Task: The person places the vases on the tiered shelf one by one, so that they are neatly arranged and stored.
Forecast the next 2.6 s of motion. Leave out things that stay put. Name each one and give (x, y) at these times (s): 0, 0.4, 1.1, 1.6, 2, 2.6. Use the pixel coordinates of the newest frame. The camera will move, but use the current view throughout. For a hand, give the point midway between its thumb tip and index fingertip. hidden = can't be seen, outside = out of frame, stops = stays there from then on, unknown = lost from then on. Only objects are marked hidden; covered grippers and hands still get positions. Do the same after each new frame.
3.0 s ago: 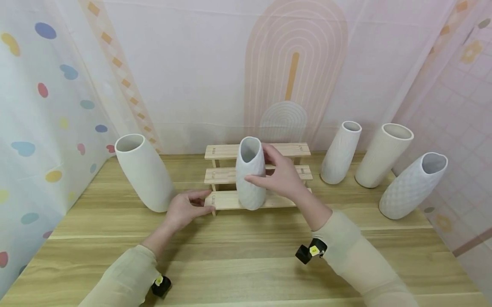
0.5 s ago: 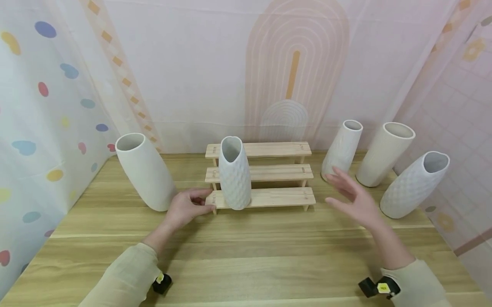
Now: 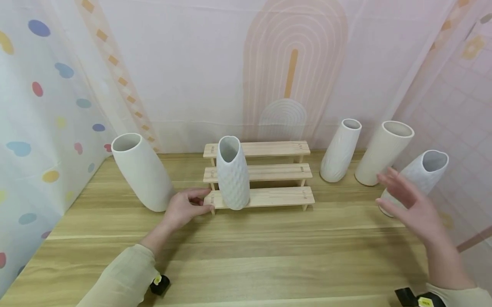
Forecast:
white textured vase with heart-shaped mouth: (417, 179) (417, 179) (412, 184) (400, 185) (370, 177) (320, 171)
right hand: (369, 183) (420, 178) (411, 165) (399, 168) (368, 159) (319, 151)

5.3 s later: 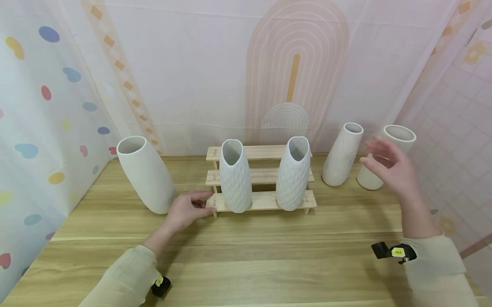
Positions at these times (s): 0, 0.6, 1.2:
right hand: (352, 147) (347, 133) (337, 127)

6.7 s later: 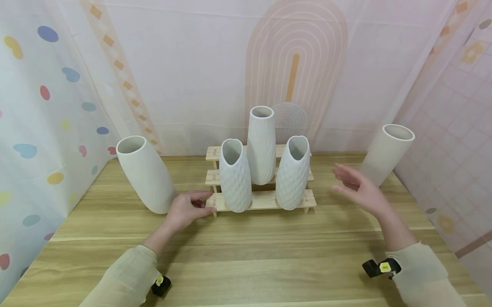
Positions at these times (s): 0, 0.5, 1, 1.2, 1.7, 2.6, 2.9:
cream ribbed cylindrical vase: (386, 155) (386, 155) (386, 155) (386, 155) (384, 157) (374, 158) (363, 144)
right hand: (322, 175) (352, 184) (388, 164) (388, 152) (377, 142) (365, 144) (353, 129)

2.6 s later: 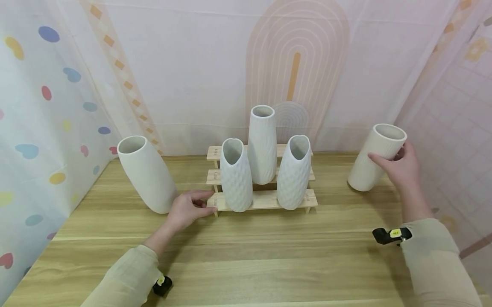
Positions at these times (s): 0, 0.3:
cream ribbed cylindrical vase: (376, 158) (365, 143)
right hand: (367, 143) (355, 128)

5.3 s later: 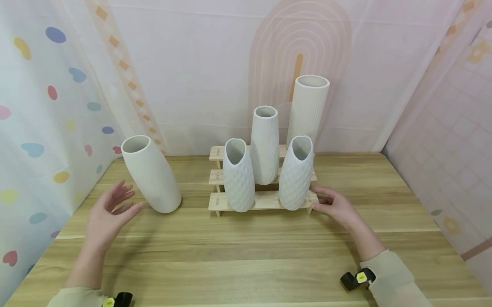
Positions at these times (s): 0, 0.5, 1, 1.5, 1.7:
large smooth white vase: (151, 174) (151, 174) (151, 173) (153, 164) (150, 142)
left hand: (125, 192) (142, 180) (147, 179) (150, 168) (151, 150)

